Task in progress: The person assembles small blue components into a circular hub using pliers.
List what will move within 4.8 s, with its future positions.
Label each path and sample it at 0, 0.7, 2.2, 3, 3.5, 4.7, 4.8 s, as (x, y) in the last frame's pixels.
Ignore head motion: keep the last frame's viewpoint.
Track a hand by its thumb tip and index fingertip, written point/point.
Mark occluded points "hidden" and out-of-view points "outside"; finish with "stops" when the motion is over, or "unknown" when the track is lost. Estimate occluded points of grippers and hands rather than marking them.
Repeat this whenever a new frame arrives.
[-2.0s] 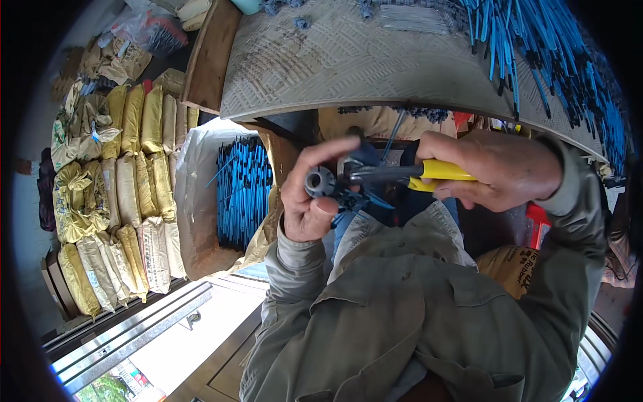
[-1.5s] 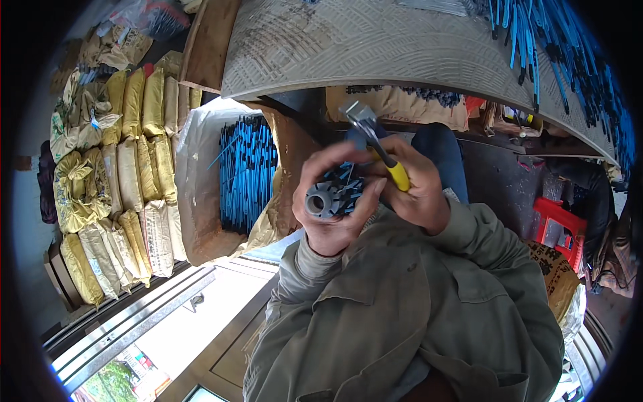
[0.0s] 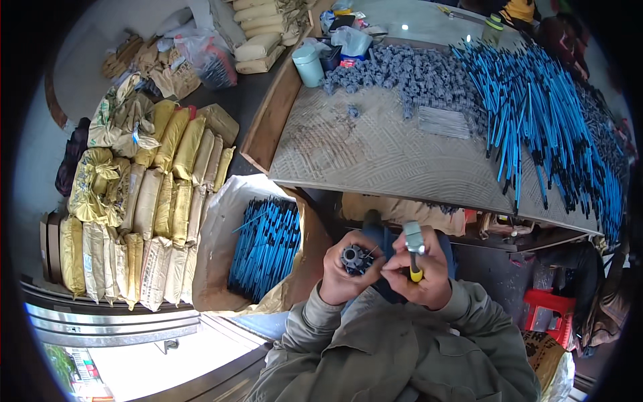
yellow-handled pliers: (414, 253) (389, 207) (420, 284) (419, 276) (419, 255) (402, 255) (401, 256)
blue umbrella rib assembly with hub: (357, 259) (357, 261) (364, 288) (356, 267) (365, 264) (353, 263) (353, 263)
left hand: (383, 263)/(374, 253) (384, 267)/(374, 253) (381, 326)/(387, 269) (380, 302)/(378, 253) (394, 295)/(386, 250) (372, 291)/(357, 249) (373, 288)/(356, 248)
right hand: (385, 269)/(390, 261) (378, 256)/(376, 242) (438, 297)/(425, 279) (454, 280)/(436, 249) (447, 266)/(441, 238) (424, 268)/(425, 249) (421, 268)/(421, 250)

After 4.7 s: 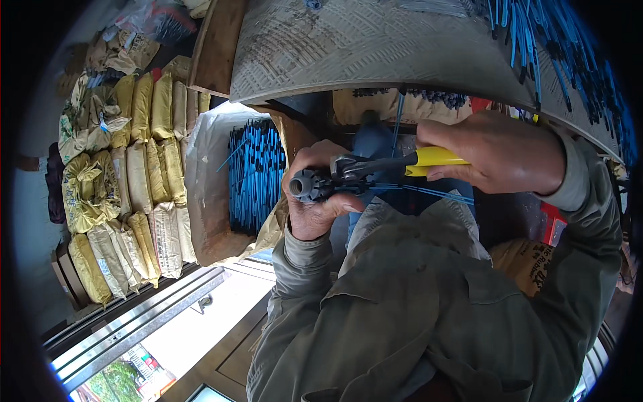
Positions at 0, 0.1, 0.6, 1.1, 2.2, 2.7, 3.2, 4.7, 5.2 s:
yellow-handled pliers: (402, 164) (402, 165) (376, 115) (431, 48) stops
blue umbrella rib assembly with hub: (337, 184) (336, 184) (327, 159) (357, 177) (400, 216) (389, 221) (394, 213) (381, 224) (379, 222)
left hand: (367, 219)/(340, 162) (367, 216)/(339, 161) (268, 171)/(277, 134) (207, 170)/(230, 144) (375, 211)/(375, 205) (373, 207)/(375, 196) (381, 208)/(378, 195) (358, 218)/(368, 223) (369, 233)/(372, 224)
right hand: (435, 180)/(433, 154) (431, 179)/(428, 155) (402, 118)/(396, 99) (398, 146)/(373, 105) (396, 213)/(401, 210) (396, 218)/(408, 217) (390, 208)/(397, 212) (390, 222)/(381, 210) (390, 223)/(384, 204)

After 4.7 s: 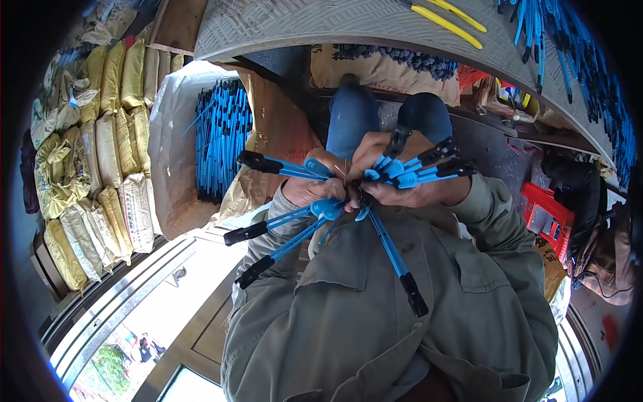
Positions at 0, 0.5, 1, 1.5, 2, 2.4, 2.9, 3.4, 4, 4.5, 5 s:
blue umbrella rib assembly with hub: (357, 193) (355, 190) (358, 170) (345, 172) (338, 164) (343, 171) (371, 191) (381, 188) (387, 191) (380, 186) (379, 187)
gray plastic runner tube: hidden hidden hidden hidden hidden outside (379, 112) (374, 169) (394, 182) (386, 173) (384, 175)
left hand: (331, 185)/(342, 191) (343, 203)/(347, 192) (359, 182)/(349, 175) (333, 183)/(342, 165) (330, 176)/(339, 153) (336, 184)/(349, 159) (373, 195)/(380, 171) (376, 191)/(384, 167) (382, 198)/(381, 175) (381, 192)/(367, 169) (382, 197)/(367, 176)
right hand: (368, 191)/(358, 177) (368, 192)/(362, 170) (374, 175)/(367, 147) (403, 17)/(371, 7) outside outside (418, 101)/(396, 100) (424, 161)/(397, 149) (404, 184)/(379, 135) (392, 172)/(381, 166) (386, 169)/(388, 170)

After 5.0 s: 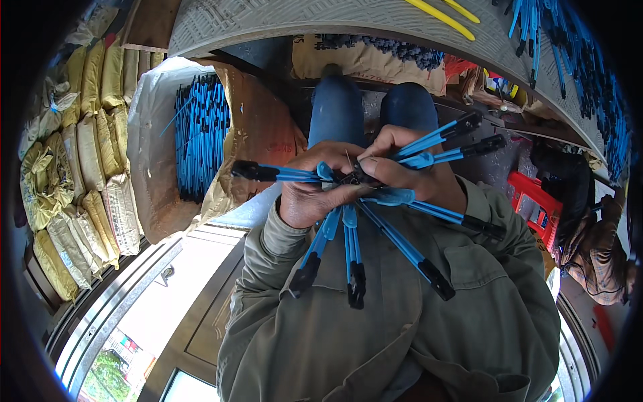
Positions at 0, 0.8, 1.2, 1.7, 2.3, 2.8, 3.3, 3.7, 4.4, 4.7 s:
blue umbrella rib assembly with hub: (362, 187) (359, 194) (359, 192) (363, 210) (365, 219) (359, 204) (342, 156) (359, 160) (330, 176) (322, 197)
gray plastic runner tube: (367, 175) (365, 185) (361, 180) (370, 200) (371, 211) (361, 198) (343, 151) (358, 155) (329, 173) (320, 193)
left hand: (366, 196)/(349, 175) (358, 207)/(345, 186) (356, 203)/(351, 169) (350, 202)/(356, 181) (350, 208)/(354, 192) (349, 192)/(345, 184) (268, 152)/(256, 126) (345, 175)/(331, 136) (342, 195)/(339, 155) (336, 214)/(340, 181)
right hand: (369, 169)/(372, 169) (367, 179)/(377, 173) (375, 210)/(369, 165) (377, 222)/(378, 186) (390, 215)/(374, 197) (373, 215)/(367, 179) (346, 178)/(352, 143) (354, 183)/(372, 151) (397, 186)/(378, 162) (351, 208)/(340, 192)

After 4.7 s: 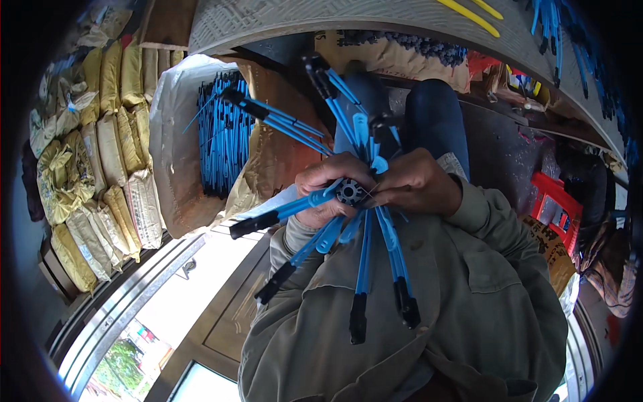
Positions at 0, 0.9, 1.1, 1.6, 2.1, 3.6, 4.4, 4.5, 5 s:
yellow-handled pliers: (468, 11) (468, 11) outside (448, 136) (430, 163) (444, 197) (420, 165) (428, 165) (452, 170)
blue umbrella rib assembly with hub: (350, 196) (328, 142) (340, 140) (360, 166) (369, 174) (375, 189) (375, 173) (379, 174) (383, 182)
gray plastic runner tube: (349, 192) (335, 156) (346, 158) (358, 173) (364, 179) (372, 189) (369, 176) (372, 177) (374, 185)
left hand: (364, 214)/(369, 180) (362, 158)/(348, 144) (369, 155)/(357, 137) (387, 181)/(380, 147) (400, 191)/(386, 153) (395, 224)/(408, 172) (407, 198)/(389, 156) (407, 197)/(392, 155) (394, 221)/(396, 178)
right hand: (379, 208)/(368, 191) (420, 85)/(429, 78) (439, 5)/(456, 1) (452, 123)/(435, 102) (430, 144)/(432, 135) (467, 215)/(457, 168) (431, 176)/(431, 163) (441, 176)/(444, 162) (487, 194)/(483, 161)

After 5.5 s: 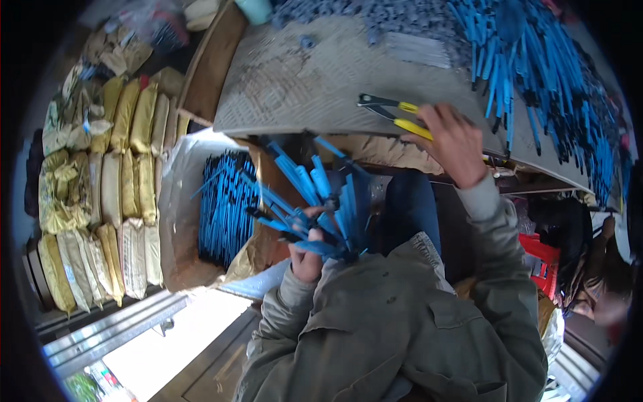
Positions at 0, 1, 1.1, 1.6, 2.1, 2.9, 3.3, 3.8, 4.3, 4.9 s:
yellow-handled pliers: (400, 114) (400, 97) stops
blue umbrella rib assembly with hub: (316, 211) (206, 70) (214, 75) (260, 69) (268, 54) (256, 65) stops
blue umbrella rib: hidden hidden hidden hidden hidden (464, 43) (458, 64) (462, 24) (429, 115) (359, 140)
blue umbrella rib: hidden hidden hidden hidden hidden hidden (472, 72) (472, 72) (472, 72) (451, 56)
left hand: (314, 232)/(319, 213) (188, 32)/(193, 25) (206, 37)/(209, 30) (265, 49)/(260, 35) (285, 34)/(285, 13) (465, 93)/(451, 67) (446, 110)/(445, 88) (391, 57)/(391, 52) (401, 69)/(399, 49) (319, 89)/(339, 73)
right hand: (411, 137)/(426, 118) (296, 65)/(270, 46) (289, 58)/(267, 41) (334, 35)/(326, 23) (484, 24)/(488, 25) (462, 4)/(462, 6) (451, 56)/(461, 54) (472, 45)/(479, 55) (446, 173)/(443, 176) (450, 49)/(454, 55)

